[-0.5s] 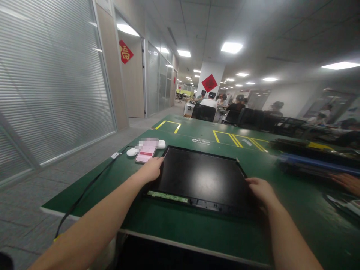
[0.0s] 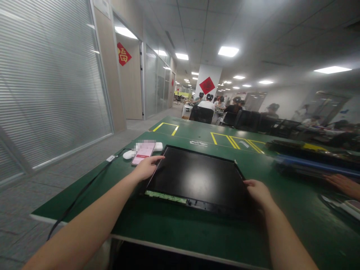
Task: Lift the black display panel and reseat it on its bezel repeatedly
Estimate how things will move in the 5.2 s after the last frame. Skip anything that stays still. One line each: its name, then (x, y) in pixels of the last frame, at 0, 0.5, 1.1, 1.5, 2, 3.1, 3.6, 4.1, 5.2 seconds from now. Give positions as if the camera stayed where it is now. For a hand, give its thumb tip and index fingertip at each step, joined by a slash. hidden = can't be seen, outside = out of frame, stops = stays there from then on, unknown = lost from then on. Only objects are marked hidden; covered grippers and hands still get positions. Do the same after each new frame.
black display panel: (199, 177) (200, 175) (200, 174) (200, 175) (199, 175) (198, 170) (200, 169) (207, 162) (251, 161)
right hand: (247, 189)/(241, 184) (250, 189)/(243, 183) (250, 190)/(243, 183) (251, 190)/(243, 183) (244, 189)/(240, 183) (245, 187)/(241, 183) (244, 179)/(243, 179) (259, 170)/(252, 164) (280, 178)/(281, 173)

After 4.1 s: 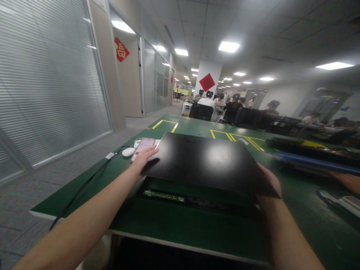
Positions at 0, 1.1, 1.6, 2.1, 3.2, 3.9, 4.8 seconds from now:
black display panel: (206, 159) (250, 157) (260, 164) (270, 171) (263, 170) (262, 170) (260, 168)
left hand: (160, 149)/(160, 145) (170, 171)/(170, 159) (170, 177)/(170, 166) stops
right hand: (258, 167)/(251, 161) (278, 174)/(279, 169) unknown

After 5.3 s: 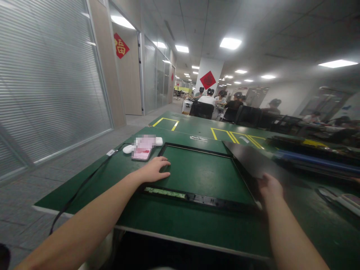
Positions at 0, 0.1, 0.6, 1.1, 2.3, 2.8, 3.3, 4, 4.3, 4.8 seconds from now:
black display panel: (263, 167) (264, 168) (268, 167) (263, 167) hidden (209, 159) (193, 158) (194, 160) (194, 161) (197, 163)
left hand: (170, 174)/(171, 166) (170, 174)/(171, 166) (171, 174)/(172, 166) (171, 174)/(172, 166) (167, 151)/(166, 147) (162, 149)/(165, 147) (154, 145)/(157, 141) (157, 147)/(160, 142) (159, 149)/(161, 144) (162, 152)/(163, 148)
right hand: (262, 174)/(266, 172) (264, 174)/(269, 174) (269, 175)/(275, 175) (262, 174)/(267, 173) unknown

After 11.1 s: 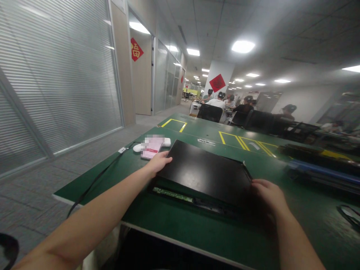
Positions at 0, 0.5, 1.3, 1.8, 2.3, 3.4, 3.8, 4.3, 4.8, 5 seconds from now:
left hand: (175, 159)/(176, 153) (175, 160)/(175, 152) (173, 162)/(173, 162) (171, 161)/(171, 163) (173, 157)/(174, 154) (176, 159)/(173, 152) (174, 165)/(175, 159) (173, 164)/(173, 164) (171, 164)/(172, 165) (169, 164)/(173, 163)

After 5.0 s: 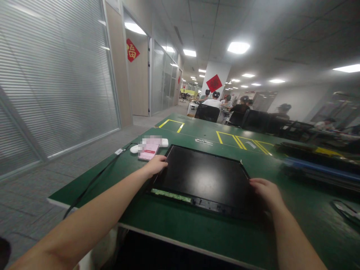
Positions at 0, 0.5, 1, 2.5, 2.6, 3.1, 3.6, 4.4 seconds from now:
left hand: (167, 164)/(170, 164) (165, 166)/(172, 162) (161, 167)/(170, 162) (161, 165)/(170, 161) (161, 165)/(170, 160) (168, 160)/(170, 152) (170, 159)/(168, 152) (173, 166)/(172, 158)
right hand: (252, 183)/(250, 182) (254, 186)/(251, 183) (254, 187)/(251, 184) (255, 190)/(249, 185) (253, 191)/(248, 185) (252, 190)/(248, 184) (254, 190)/(249, 185) (255, 191)/(249, 184)

